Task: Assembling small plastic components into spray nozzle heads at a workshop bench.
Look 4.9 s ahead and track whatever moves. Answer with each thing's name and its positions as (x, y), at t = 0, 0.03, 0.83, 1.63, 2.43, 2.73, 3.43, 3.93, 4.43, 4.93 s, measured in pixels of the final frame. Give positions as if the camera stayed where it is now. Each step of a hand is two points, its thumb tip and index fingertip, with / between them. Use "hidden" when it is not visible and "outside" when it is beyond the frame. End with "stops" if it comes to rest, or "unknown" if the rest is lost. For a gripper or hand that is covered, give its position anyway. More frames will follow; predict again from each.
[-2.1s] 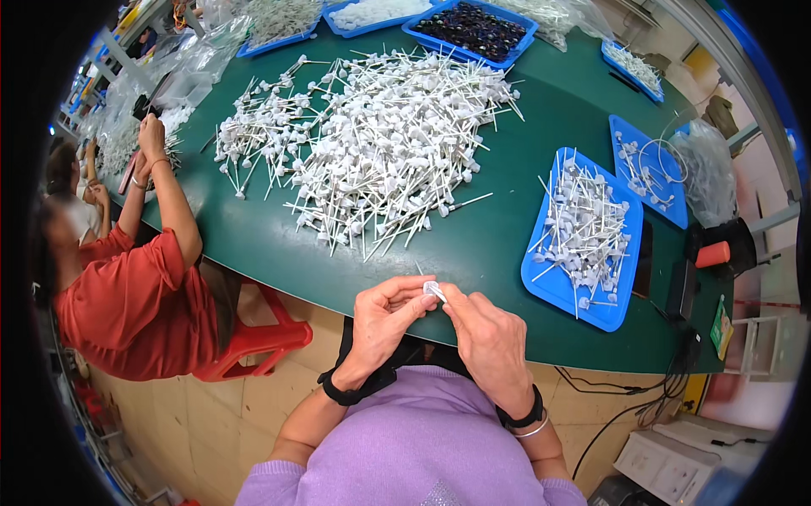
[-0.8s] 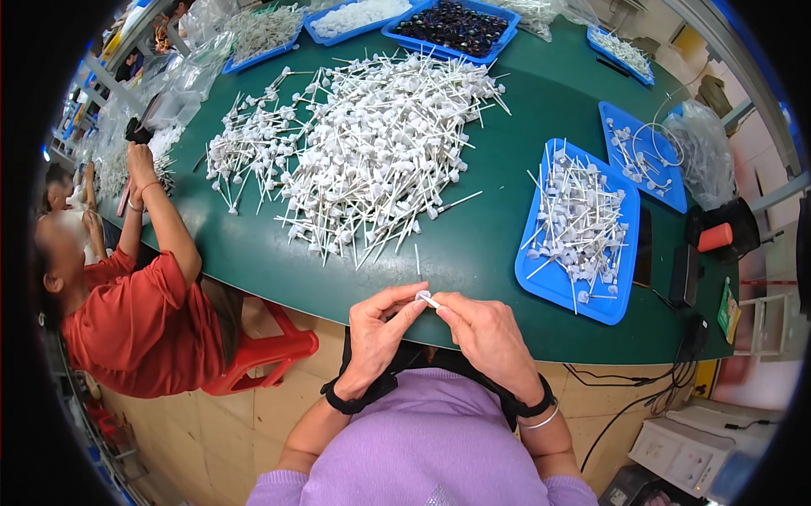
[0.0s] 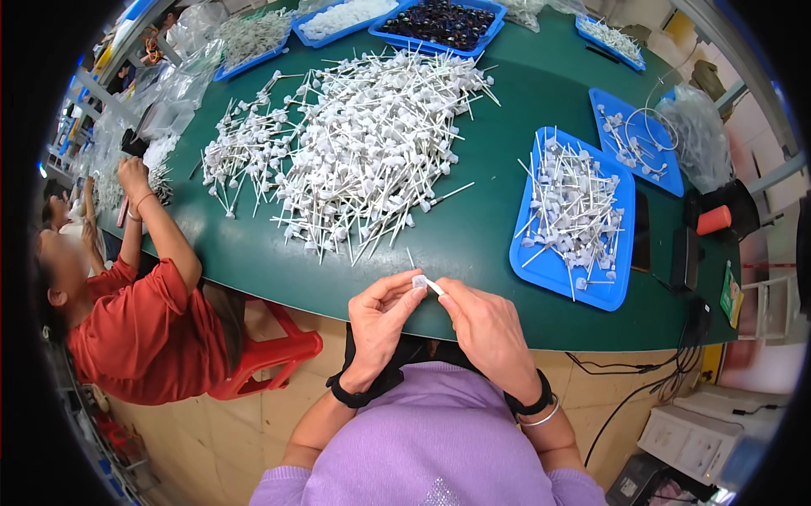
right hand: (441, 298)/(442, 290) (442, 298)/(443, 289) (441, 300)/(441, 284) (444, 296)/(443, 289) (447, 297)/(431, 289) (445, 298)/(432, 293) (454, 304)/(447, 281) (453, 308)/(442, 280) (454, 313)/(443, 288) (452, 304)/(447, 285)

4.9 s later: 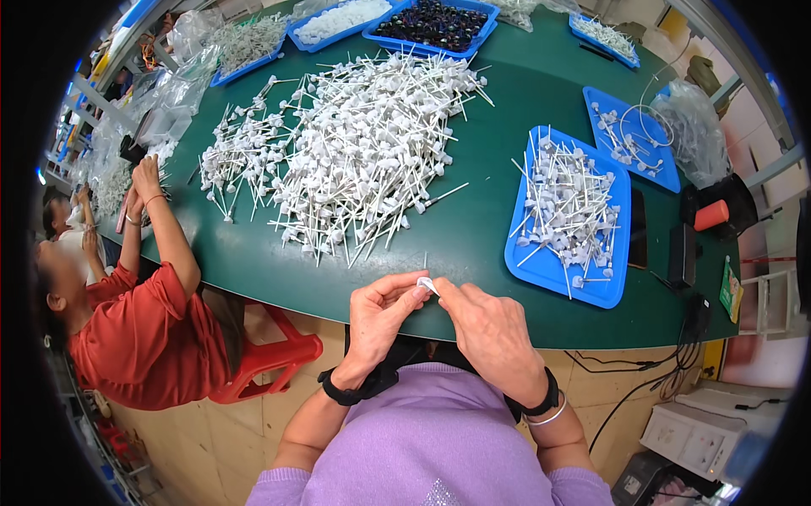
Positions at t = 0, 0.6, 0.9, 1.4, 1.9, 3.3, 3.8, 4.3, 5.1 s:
small white pointed tool: (433, 288) (428, 288) (468, 292) (526, 288) (510, 292) (424, 285) (429, 287) stops
white spray nozzle with tube: (438, 199) (438, 199) (438, 199) (438, 199) (461, 224) (412, 276) (415, 276) stops
left hand: (421, 290)/(424, 272) (419, 293)/(422, 277) (429, 295)/(433, 277) (414, 218)/(419, 209) (467, 239)/(457, 231) (414, 290)/(416, 271) stops
right hand: (448, 304)/(442, 285) (455, 315)/(443, 287) (485, 312)/(478, 287) (529, 305)/(528, 278) (519, 303)/(511, 281) (441, 302)/(430, 279) (443, 303)/(433, 281) (442, 303)/(431, 280) (434, 299)/(434, 291)

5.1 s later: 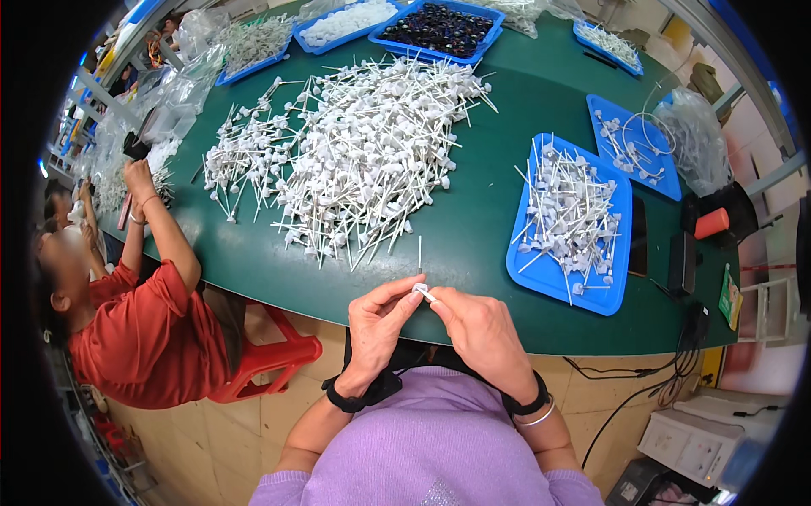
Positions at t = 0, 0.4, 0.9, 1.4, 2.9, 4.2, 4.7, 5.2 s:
small white pointed tool: (430, 296) (427, 296) (436, 288) (436, 288) (451, 293) (487, 314) (436, 293) (427, 294)
white spray nozzle with tube: (419, 277) (415, 276) (419, 272) (418, 275) (421, 266) (544, 278) stops
left hand: (416, 296)/(419, 277) (415, 296)/(414, 275) (421, 290)/(417, 269) (423, 292)/(418, 271) (420, 282)/(422, 265) (433, 190)/(431, 182) (424, 293)/(421, 278) (419, 302)/(418, 283)
right hand: (436, 304)/(435, 296) (433, 299)/(420, 310) (440, 302)/(444, 291) (442, 303)/(444, 290) (461, 298)/(444, 301) (495, 322)/(480, 313) (446, 307)/(441, 281) (440, 309)/(433, 286)

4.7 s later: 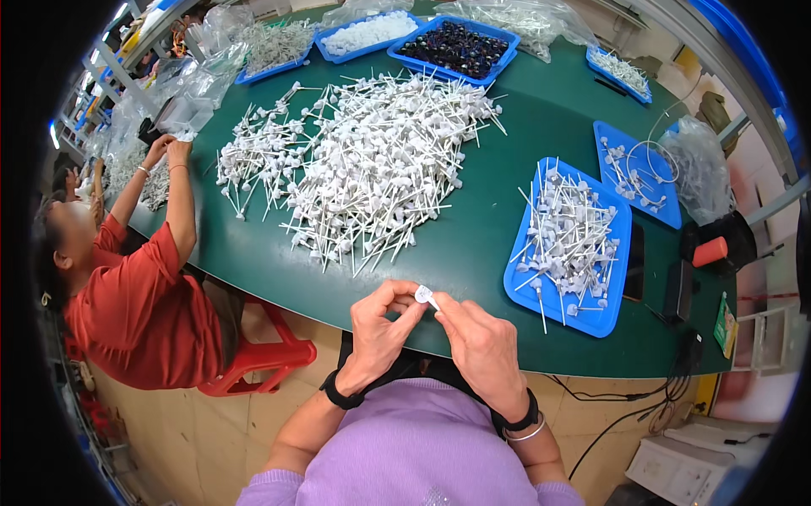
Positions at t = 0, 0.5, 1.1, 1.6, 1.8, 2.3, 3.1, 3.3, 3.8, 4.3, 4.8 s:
left hand: (421, 303)/(420, 289) (416, 312)/(417, 293) (417, 312)/(417, 295) (415, 312)/(417, 295) (410, 314)/(414, 297) (409, 315)/(412, 296) (412, 311)/(410, 290) (413, 306)/(413, 288) stops
right hand: (442, 318)/(439, 292) (436, 319)/(430, 297) (433, 318)/(431, 301) (433, 317)/(432, 305) (431, 318)/(432, 308) (428, 319)/(427, 317) (429, 316)/(427, 312) (433, 316)/(434, 308) (433, 316)/(437, 306) (434, 316)/(436, 304) (435, 312)/(425, 309)

